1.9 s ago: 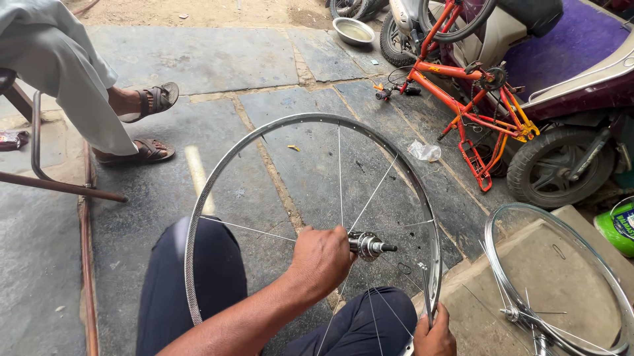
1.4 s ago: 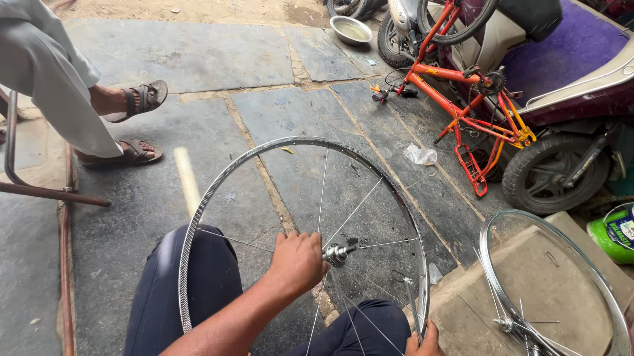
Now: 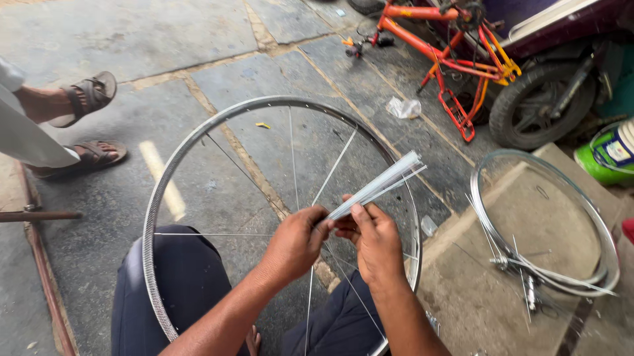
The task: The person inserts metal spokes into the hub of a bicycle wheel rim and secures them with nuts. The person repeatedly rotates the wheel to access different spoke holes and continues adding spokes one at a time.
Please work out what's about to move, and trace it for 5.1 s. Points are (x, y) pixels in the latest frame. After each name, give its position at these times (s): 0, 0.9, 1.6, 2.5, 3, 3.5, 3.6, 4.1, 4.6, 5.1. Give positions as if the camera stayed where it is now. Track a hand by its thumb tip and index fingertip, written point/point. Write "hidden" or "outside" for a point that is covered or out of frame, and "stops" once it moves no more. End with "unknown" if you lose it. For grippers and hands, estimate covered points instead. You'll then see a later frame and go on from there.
bunch of metal spokes: (371, 192) (329, 148) (375, 183) (338, 155) (325, 147) (322, 144) (332, 150) (316, 139) (331, 140) (328, 148)
single metal spoke: hidden hidden hidden hidden hidden hidden hidden (377, 207) (354, 210) hidden
left hand: (333, 221)/(326, 225) (304, 196)/(304, 198) (330, 220)/(327, 222) (308, 201)/(307, 206) (300, 197)/(300, 201) (300, 196)/(299, 199) (305, 199)/(303, 203) (296, 189)/(300, 192) (303, 192)/(305, 192) (302, 195)/(303, 201)
right hand: (356, 209)/(345, 202) (347, 222)/(349, 219) (359, 214)/(351, 212) (343, 230)/(340, 221) (379, 207)/(377, 207) (342, 221)/(344, 219) (340, 225)/(339, 220) (356, 207)/(352, 205) (326, 218)/(329, 215) (353, 193)/(350, 194)

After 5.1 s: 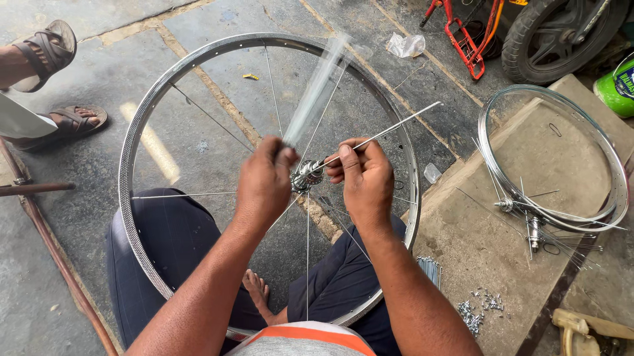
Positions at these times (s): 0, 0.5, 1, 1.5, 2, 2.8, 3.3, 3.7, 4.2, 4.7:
bunch of metal spokes: (314, 93) (299, 74) (337, 97) (277, 71) (333, 91) (284, 75) (296, 80) (347, 102) (328, 84) (336, 84)
single metal spoke: (378, 135) (338, 155) hidden hidden hidden hidden hidden hidden hidden hidden
single metal spoke: hidden hidden (367, 123) (324, 135) hidden hidden hidden hidden hidden hidden
single metal spoke: hidden hidden hidden hidden (343, 103) (362, 120) hidden hidden hidden hidden
single metal spoke: hidden hidden hidden hidden hidden hidden hidden (366, 126) (409, 124) (373, 128)
left hand: (289, 150)/(290, 156) (278, 141)/(282, 145) (295, 151)/(297, 153) (267, 139)/(277, 139) (297, 153)/(301, 152) (265, 135)/(275, 136) (273, 139)/(282, 142) (309, 156)/(312, 162) (304, 144)/(315, 143) (311, 142)/(322, 146)
right hand: (344, 144)/(341, 146) (305, 167)/(307, 162) (329, 135)/(328, 137) (296, 157)/(301, 154) (318, 125)/(314, 130) (340, 135)/(339, 132) (329, 161)/(321, 155) (337, 143)/(328, 141) (379, 131)/(374, 133) (346, 140)/(342, 143)

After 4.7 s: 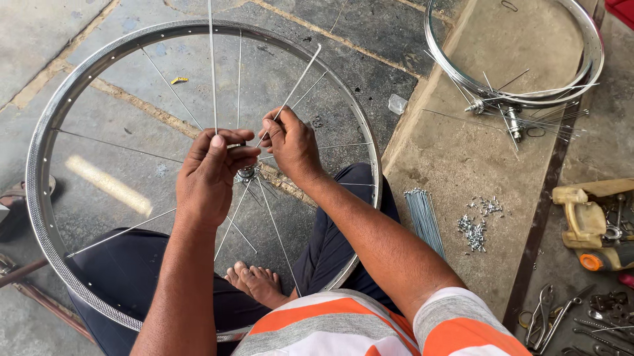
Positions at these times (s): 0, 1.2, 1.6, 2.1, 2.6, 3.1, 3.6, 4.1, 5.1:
silver bicycle wheel with hub: (218, 173) (222, 169) (224, 164) (207, 178) (209, 126) (165, 139) (120, 133) (140, 129) (127, 140)
single metal spoke: (243, 236) (243, 236) (243, 236) (243, 236) (243, 236) (243, 236) (243, 236) (243, 236) (263, 227)
left hand: (216, 139)/(232, 139) (257, 159)/(249, 139) (259, 152)/(250, 137) (244, 160)/(237, 140) outside (61, 225)/(55, 201) (144, 100)/(96, 75) (133, 116)/(83, 80) (96, 156)/(60, 112)
right hand: (265, 120)/(264, 124) (394, 150)/(404, 143) (430, 233)/(436, 227) (343, 138)/(340, 140) (383, 121)/(387, 99) (216, 161)/(218, 136) (263, 119)/(258, 122) (232, 247)/(238, 234) (279, 217)/(278, 210)

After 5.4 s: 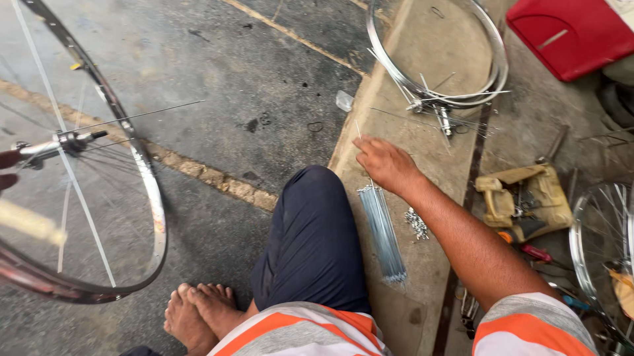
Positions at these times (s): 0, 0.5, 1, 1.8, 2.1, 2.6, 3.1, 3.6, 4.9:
silver bicycle wheel with hub: (54, 146) (6, 213) (65, 221) (56, 214) (69, 225) (109, 250) (99, 270) (111, 259) (85, 284)
left hand: (125, 259)/(113, 242) outside (37, 245)/(12, 177) (3, 202)/outside (41, 182)/(24, 182) (13, 165)/(21, 150) outside/(6, 144) (9, 76)/(34, 116) (8, 244)/(58, 217)
right hand: (370, 164)/(367, 161) (361, 196)/(356, 186) (158, 226)/(171, 204) (156, 228)/(157, 194) (134, 151)/(122, 173) (164, 168)/(188, 144) (123, 185)/(120, 173) (101, 229)/(104, 215) (109, 203)/(100, 166)

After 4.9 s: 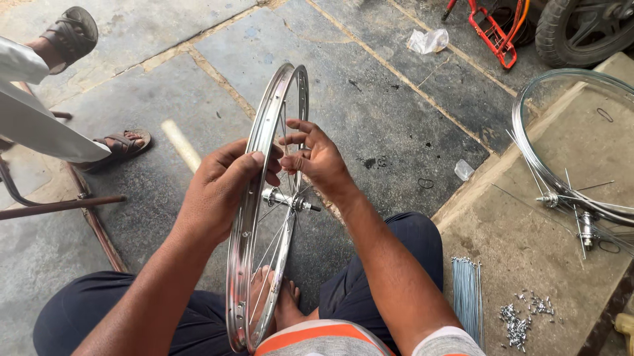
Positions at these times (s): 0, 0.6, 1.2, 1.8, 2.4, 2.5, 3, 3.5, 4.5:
silver bicycle wheel with hub: (269, 200) (260, 195) (243, 182) (240, 197) (212, 210) (209, 209) (213, 208) (215, 221) (227, 219)
left hand: (254, 157)/(273, 154) (240, 160)/(261, 160) (293, 278)/(270, 265) (242, 202)/(240, 176) (234, 222)/(236, 191) (233, 223)/(235, 192) (235, 220)/(236, 181) (227, 205)/(243, 196) (224, 196)/(244, 184)
right hand: (286, 162)/(289, 138) (262, 132)/(280, 105) (512, 275)/(516, 265) (485, 236)/(489, 229) (217, 185)/(218, 177) (212, 185)/(213, 177) (204, 198)/(201, 187) (209, 220)/(208, 202) (198, 221)/(200, 199)

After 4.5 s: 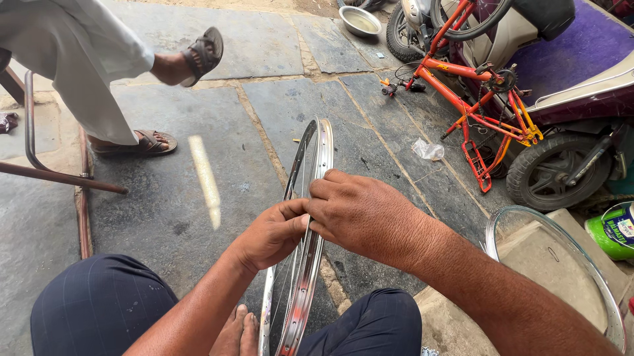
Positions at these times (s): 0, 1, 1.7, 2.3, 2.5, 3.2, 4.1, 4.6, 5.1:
silver bicycle wheel with hub: (300, 237) (275, 221) (265, 212) (315, 213) (313, 221) (285, 218) (283, 228) stops
small silver spoke nut: hidden hidden hidden hidden (428, 277) (305, 202) hidden hidden hidden
left hand: (308, 217)/(321, 212) (297, 111)/(292, 130) (273, 302)/(264, 293) (310, 226)/(315, 200) (317, 229)/(326, 209) (305, 228)/(313, 205) (299, 219)/(305, 218) (286, 216)/(297, 212) (287, 217)/(298, 210)
right hand: (310, 229)/(315, 212) (286, 232)/(294, 206) outside (473, 345)/(476, 341) (433, 286)/(435, 279) (310, 205)/(313, 197) (304, 218)/(285, 198) stops

